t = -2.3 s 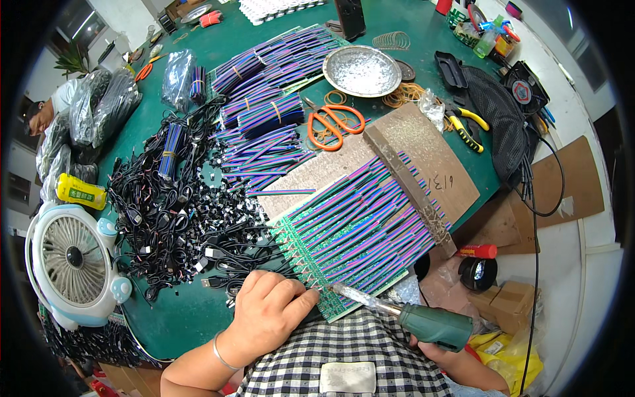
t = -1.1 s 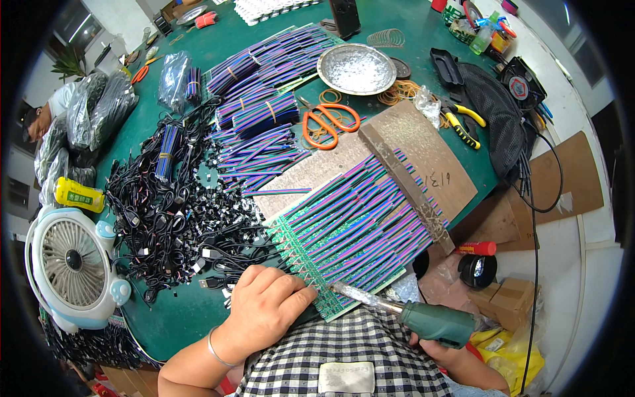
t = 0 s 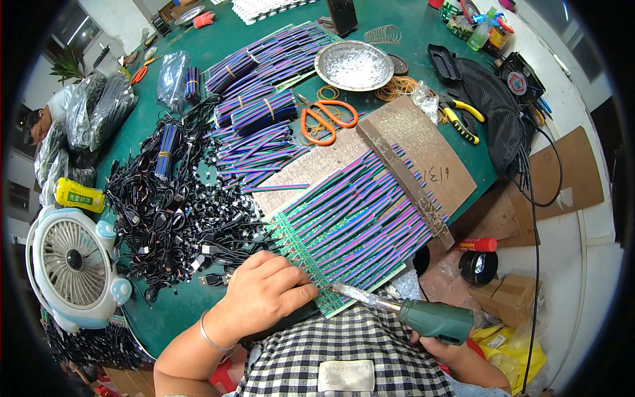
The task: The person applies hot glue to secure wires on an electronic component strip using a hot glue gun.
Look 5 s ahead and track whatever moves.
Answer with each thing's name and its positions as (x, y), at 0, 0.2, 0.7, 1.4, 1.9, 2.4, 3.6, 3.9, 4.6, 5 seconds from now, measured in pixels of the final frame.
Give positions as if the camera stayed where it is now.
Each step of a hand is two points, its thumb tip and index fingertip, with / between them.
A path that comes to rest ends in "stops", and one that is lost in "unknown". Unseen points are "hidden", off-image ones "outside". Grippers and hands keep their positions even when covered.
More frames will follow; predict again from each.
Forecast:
black USB cable: (283, 324) (282, 323) (298, 321) (270, 290) stops
black USB cable: hidden hidden hidden (147, 200) (239, 288) (234, 296) (236, 296) (237, 297) (239, 301) (237, 306)
left hand: (302, 297)/(313, 289) (302, 296)/(312, 288) (311, 298)/(311, 293) (143, 195)/(139, 191) (222, 259)/(237, 248) (308, 311)/(320, 294) (310, 302)/(317, 293) (312, 303)/(316, 292) (312, 306)/(321, 297) (310, 307)/(319, 297)
right hand: (416, 337)/(413, 321) (416, 337)/(413, 320) (447, 313)/(443, 281) (447, 302)/(444, 273) (440, 316)/(439, 280) (441, 336)/(427, 312) (420, 336)/(423, 317) (422, 340)/(425, 318) (417, 342)/(418, 325) (420, 341)/(416, 317)

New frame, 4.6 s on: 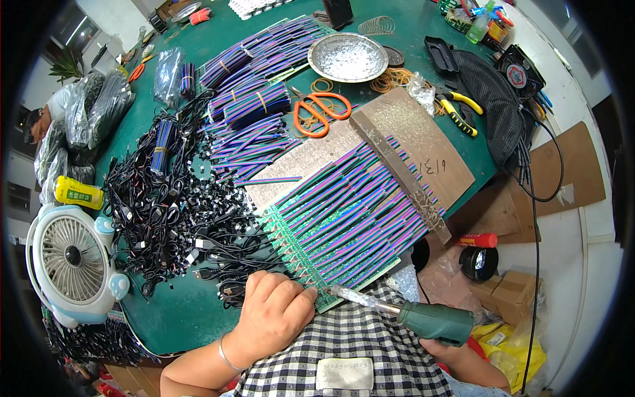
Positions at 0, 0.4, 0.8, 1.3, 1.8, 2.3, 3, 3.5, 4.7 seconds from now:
black USB cable: (232, 295) (230, 301) (268, 310) (268, 310) (268, 310) hidden hidden hidden hidden
black USB cable: hidden hidden hidden (154, 198) (152, 211) (233, 279) (232, 290) stops
left hand: (306, 300)/(314, 292) (304, 302)/(313, 292) (279, 282)/(280, 268) (150, 191)/(146, 182) (139, 186)/(155, 175) (303, 305)/(306, 292) (306, 307)/(313, 296) stops
right hand: (413, 340)/(414, 322) (416, 339)/(412, 314) (449, 311)/(444, 281) (445, 308)/(442, 278) (433, 315)/(430, 284) (434, 315)/(430, 285) (434, 333)/(430, 302) (422, 338)/(423, 317) (417, 341)/(417, 322)

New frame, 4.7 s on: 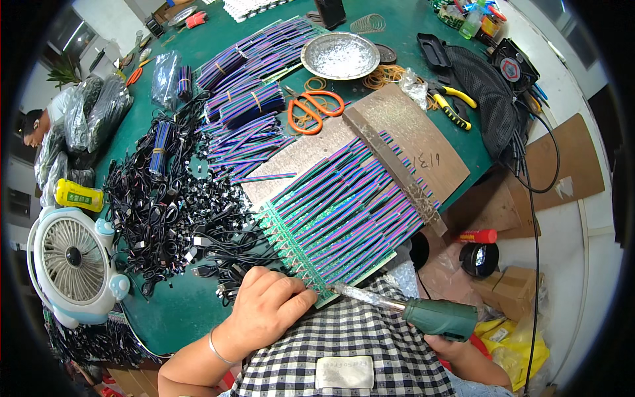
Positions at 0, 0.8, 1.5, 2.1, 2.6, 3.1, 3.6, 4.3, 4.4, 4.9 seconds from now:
black USB cable: (229, 290) (232, 292) (232, 292) (239, 305) (239, 299) (246, 307) (236, 300) (242, 308) (242, 308) (238, 300)
left hand: (303, 305)/(312, 294) (304, 305)/(314, 293) (305, 306)/(315, 294) (310, 296)/(313, 287) (321, 300)/(322, 293) (323, 291)/(325, 280) (304, 311)/(315, 301) (310, 293)/(311, 289) (308, 293)/(309, 288) (302, 312)/(315, 296)
right hand: (417, 337)/(417, 318) (415, 337)/(416, 313) (422, 332)/(420, 308) (421, 329)/(420, 306) (444, 311)/(435, 281) (440, 307)/(431, 278) (438, 309)/(432, 276) stops

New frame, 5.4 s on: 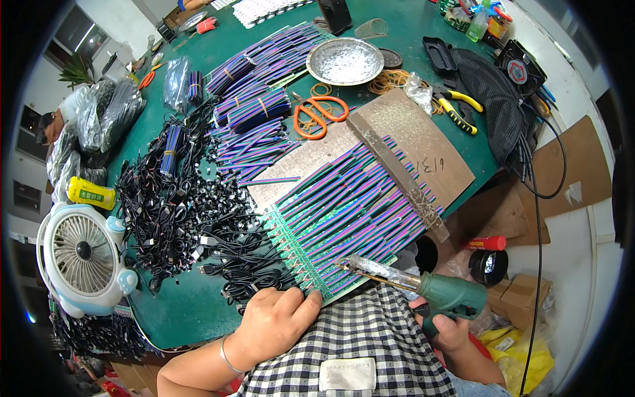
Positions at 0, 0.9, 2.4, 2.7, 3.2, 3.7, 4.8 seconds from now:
black USB cable: (243, 299) (242, 303) (218, 316) (218, 316) (218, 316) (218, 316) hidden
black USB cable: hidden hidden hidden hidden (139, 188) (263, 291) (243, 298)
left hand: (307, 312)/(318, 296) (311, 306)/(313, 293) (315, 306)/(320, 291) (166, 216)/(162, 215) (131, 173)/(131, 171) (261, 273)/(268, 267) (309, 312)/(318, 297)
right hand: (436, 316)/(428, 287) (417, 334)/(416, 312) (447, 315)/(445, 284) (455, 300)/(451, 267) (451, 304)/(451, 273) (437, 313)/(436, 278) (421, 344)/(422, 323)

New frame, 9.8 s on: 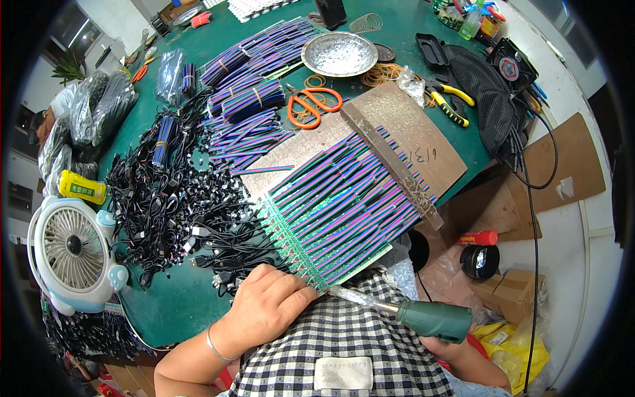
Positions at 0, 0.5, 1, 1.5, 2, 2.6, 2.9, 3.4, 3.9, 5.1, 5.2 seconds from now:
black USB cable: hidden hidden hidden hidden hidden hidden hidden (255, 335) hidden (251, 291) (247, 295)
left hand: (304, 304)/(313, 290) (303, 302)/(311, 291) (305, 303)/(313, 290) (305, 300)/(312, 290) (305, 301)/(311, 290) (298, 309)/(305, 293) (305, 291)/(314, 271) (305, 287)/(310, 271) (306, 292)/(303, 273) (259, 292)/(259, 222) (251, 285)/(256, 216)
right hand: (415, 340)/(416, 317) (424, 333)/(422, 314) (418, 336)/(415, 316) (412, 335)/(412, 316) (427, 322)/(418, 299) (425, 321)/(424, 299) (424, 320)/(420, 297) (465, 299)/(454, 269) (467, 297)/(461, 258) (480, 276)/(473, 242) (480, 279)/(472, 244)

